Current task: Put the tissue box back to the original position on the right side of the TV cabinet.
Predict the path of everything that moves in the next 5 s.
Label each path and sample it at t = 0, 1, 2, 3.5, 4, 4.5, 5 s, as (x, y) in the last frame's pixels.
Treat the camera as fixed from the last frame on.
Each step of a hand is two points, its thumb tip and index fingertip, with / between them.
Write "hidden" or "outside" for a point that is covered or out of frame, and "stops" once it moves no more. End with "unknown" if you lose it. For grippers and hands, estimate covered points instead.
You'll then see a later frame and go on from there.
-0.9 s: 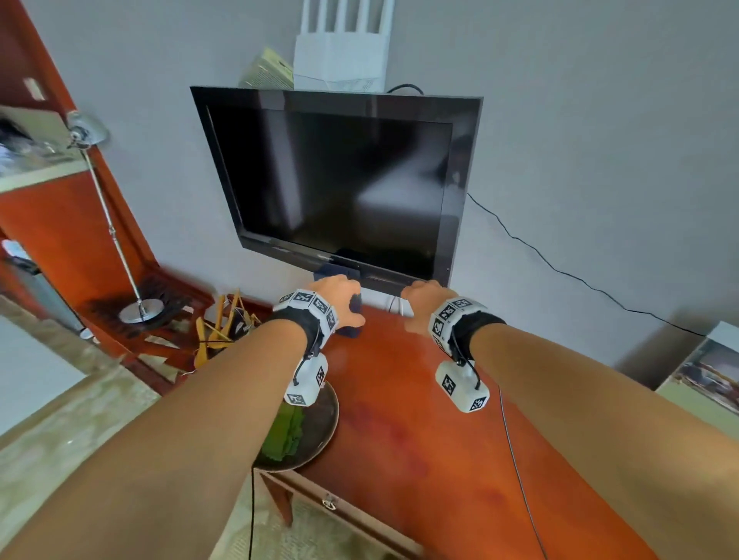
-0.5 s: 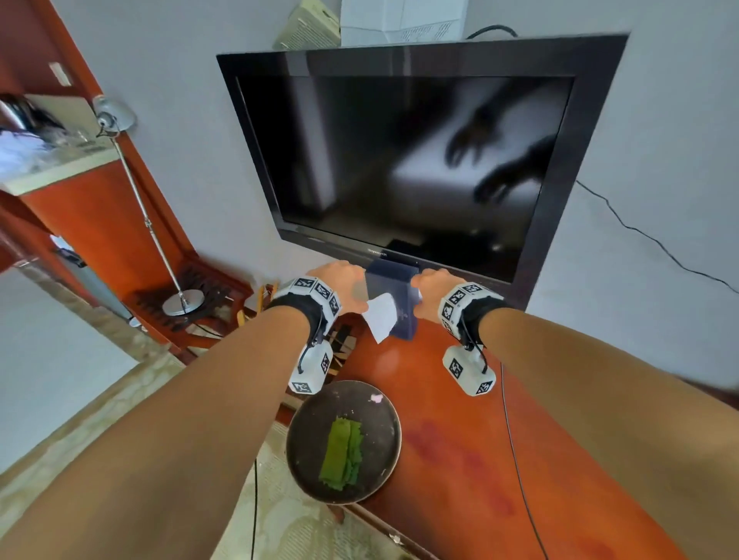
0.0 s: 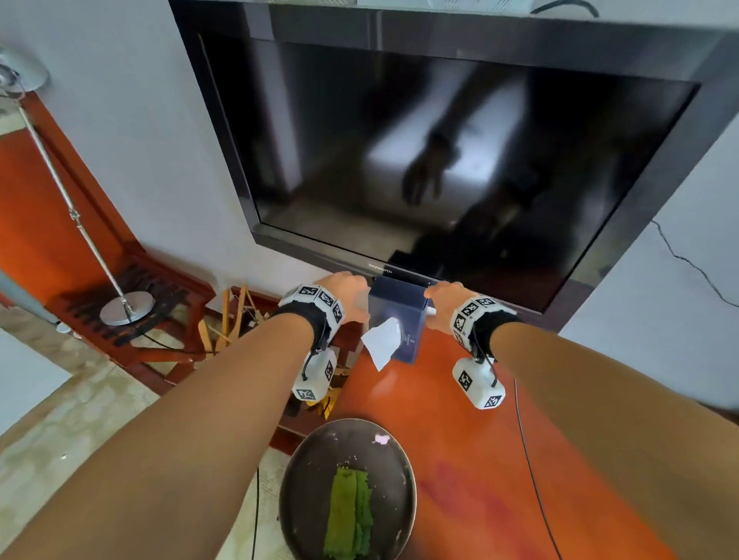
dark blue tissue box: (396, 320) (410, 328) (555, 377) outside outside outside (678, 406)
left hand: (365, 314)/(359, 297) (384, 328)/(395, 299) (567, 400)/(567, 350) outside outside outside/(679, 314) (687, 357)/(626, 370)
right hand: (434, 319)/(431, 300) (397, 333)/(413, 300) (603, 391)/(610, 328) outside outside outside outside

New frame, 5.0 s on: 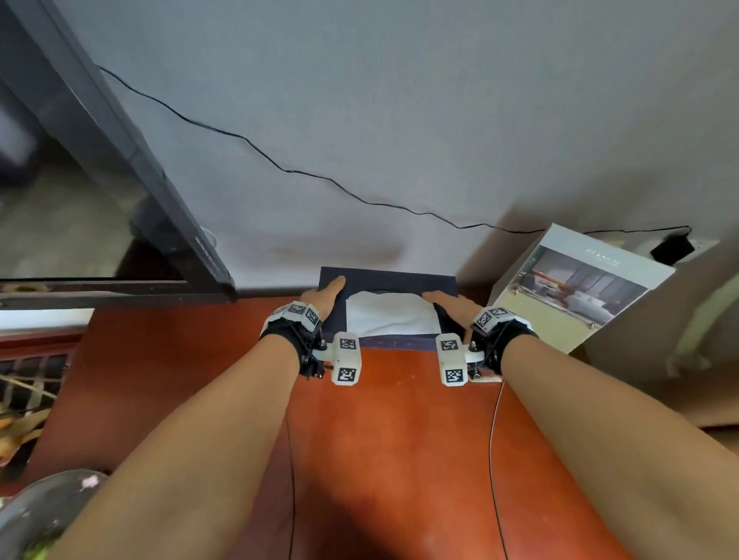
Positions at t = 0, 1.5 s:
left hand: (347, 272)/(324, 298) (343, 302)/(322, 314)
right hand: (425, 293)/(443, 300) (402, 308)/(428, 312)

